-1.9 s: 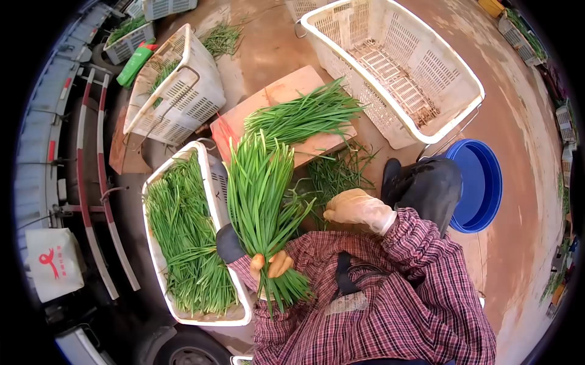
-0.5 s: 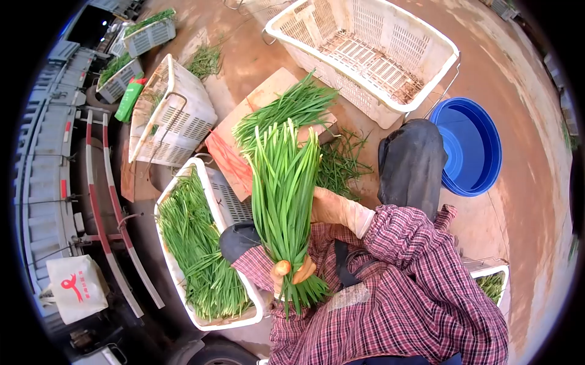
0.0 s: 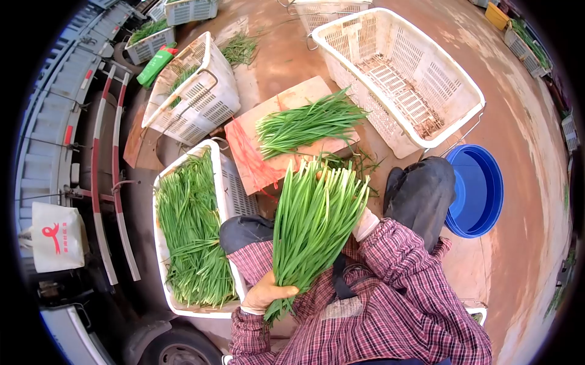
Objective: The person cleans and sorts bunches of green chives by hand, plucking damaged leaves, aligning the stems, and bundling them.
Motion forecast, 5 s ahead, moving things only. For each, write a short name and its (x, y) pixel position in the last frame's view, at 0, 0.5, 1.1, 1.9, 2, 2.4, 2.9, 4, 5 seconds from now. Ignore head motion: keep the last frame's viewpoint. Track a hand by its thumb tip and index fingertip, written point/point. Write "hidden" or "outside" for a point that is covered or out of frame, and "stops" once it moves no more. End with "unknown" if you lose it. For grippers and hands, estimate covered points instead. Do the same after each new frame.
bunch of green chives: (309, 228) (300, 234) (264, 243) (271, 249) (271, 248) (272, 249) (278, 247) (279, 249) (259, 244)
left hand: (298, 290)/(303, 261) (285, 292)/(288, 271) (241, 291)/(241, 268) (253, 301)/(241, 267) (254, 300)/(242, 267) (253, 298)/(240, 268) (254, 298)/(245, 266) (254, 293)/(247, 268) (258, 292)/(255, 277)
right hand: (325, 171)/(311, 174) (311, 162)/(311, 169) (361, 117)/(358, 129) (271, 203)/(279, 194) (269, 206)/(273, 202) (280, 182)/(281, 186) (290, 203)/(303, 201) (311, 211)/(313, 207) (308, 184)/(309, 176)

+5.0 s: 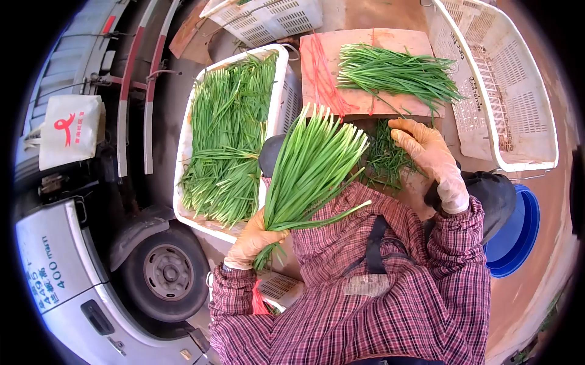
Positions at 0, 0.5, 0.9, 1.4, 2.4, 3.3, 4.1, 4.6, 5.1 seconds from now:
bunch of green chives: (306, 178) (302, 180) (307, 175) (311, 174) (312, 176) (309, 171) (317, 171) stops
left hand: (286, 233)/(288, 213) (296, 238)/(296, 211) (301, 236)/(300, 211) (306, 234)/(303, 212) (306, 233)/(304, 215) (310, 233)/(305, 210) (311, 233)/(306, 209) (312, 233)/(308, 209) (309, 226)/(310, 210)
right hand: (395, 137)/(393, 128) (344, 179)/(337, 161) (344, 168)/(345, 158) (354, 137)/(353, 135) (379, 120)/(383, 121) (325, 196)/(329, 191) (355, 136)/(359, 139) (385, 118)/(391, 120) (431, 136)/(438, 134)

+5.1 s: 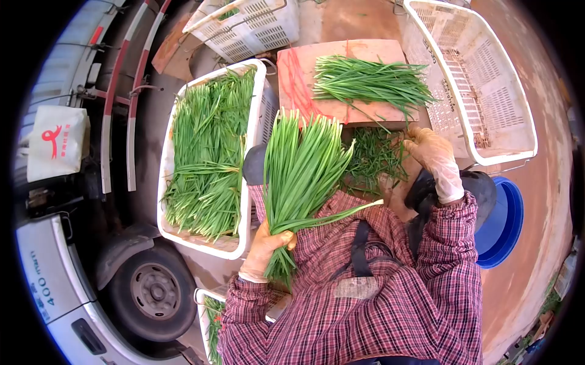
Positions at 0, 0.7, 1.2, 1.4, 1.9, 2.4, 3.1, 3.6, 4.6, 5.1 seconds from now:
bunch of green chives: (298, 181) (297, 175) (300, 172) (303, 176) (316, 194) (310, 204) (298, 206) (307, 189) (300, 192) (313, 198)
left hand: (291, 233)/(291, 217) (281, 228)/(292, 211) (277, 224)/(297, 218) (293, 221)/(303, 209) (276, 249)/(277, 212) (265, 248)/(266, 219) (259, 237)/(236, 194) (322, 211)/(279, 162) (285, 189)/(288, 164) (298, 197)/(309, 174)
right hand: (406, 138)/(412, 136) (363, 163)/(363, 171) (390, 155)/(382, 170) (337, 217)/(327, 211) (337, 208)/(319, 195) (345, 238)/(337, 224) (313, 172)/(303, 165) (299, 181)/(298, 150) (328, 154)/(305, 138) (339, 171)/(320, 147)

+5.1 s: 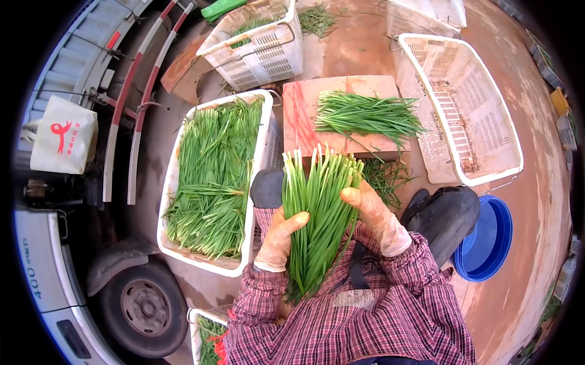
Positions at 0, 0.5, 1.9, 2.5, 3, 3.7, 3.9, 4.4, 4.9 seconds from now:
bunch of green chives: (318, 214) (330, 218) (326, 226) (318, 223) (324, 230) (327, 226) (329, 227) (323, 222) (324, 224)
left hand: (305, 213)/(314, 195) (327, 240)/(346, 212) (309, 241)/(341, 210) (309, 232)/(330, 220) (321, 240)/(337, 221) (318, 236)/(334, 224) (320, 239)/(336, 226) (310, 235)/(328, 223) (317, 235)/(334, 224)
right hand: (342, 190)/(325, 171) (344, 197)/(332, 177) (374, 166)/(370, 166) (424, 142)/(422, 136) (333, 183)/(332, 172) (363, 168)/(357, 153) (356, 188)/(350, 181) (408, 183)/(407, 176) (348, 188)/(344, 173)

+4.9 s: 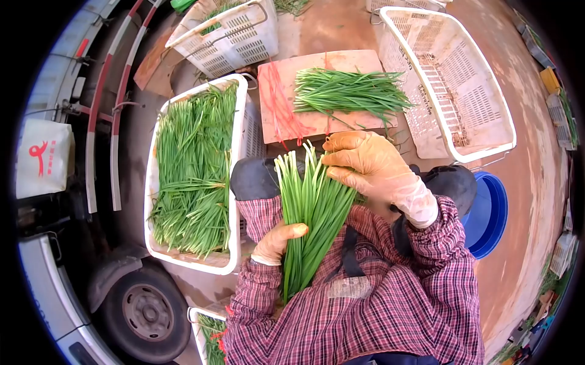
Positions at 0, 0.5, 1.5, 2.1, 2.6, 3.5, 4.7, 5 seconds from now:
bunch of green chives: (311, 214) (311, 219) (308, 211) (285, 211) (285, 213) (302, 212) (311, 214) (310, 210)
left hand: (305, 228)/(322, 213) (303, 229)/(320, 210) (304, 227)/(316, 204) (288, 238)/(306, 200) (286, 229)/(300, 198) (314, 243)/(324, 201) (314, 250)/(330, 218) (313, 243)/(330, 215)
right hand: (334, 176)/(328, 159) (333, 168)/(335, 160) (315, 191)/(299, 164) (333, 168)/(343, 167) (331, 177)/(332, 185) (325, 173)/(320, 168) (364, 144)/(362, 137) (349, 176)/(333, 182)

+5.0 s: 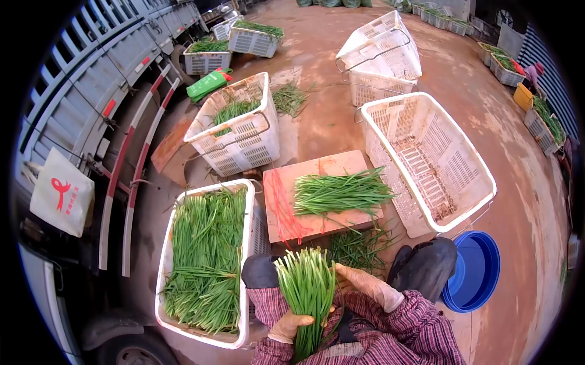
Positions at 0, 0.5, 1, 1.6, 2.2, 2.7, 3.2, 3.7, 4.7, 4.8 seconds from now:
bunch of green chives: (308, 294) (308, 288) (340, 234) (348, 256) (322, 265) (318, 266) (321, 268) (323, 267) (330, 271) (330, 271)
left hand: (311, 318)/(326, 298) (320, 300)/(316, 276) (343, 258)/(317, 225) (318, 227)/(329, 207) (308, 246)/(328, 218) (301, 242)/(319, 218) (309, 241)/(322, 222) (310, 241)/(321, 223) (314, 237)/(323, 226) (318, 239)/(323, 223)
right hand: (339, 266)/(328, 272) (317, 279)/(314, 255) (324, 245)/(325, 220) (358, 221)/(331, 222) (327, 237)/(312, 249) (314, 203)/(318, 198) (305, 218)/(311, 213) (311, 223)/(319, 216) (312, 217)/(311, 220) (319, 199)/(311, 199)

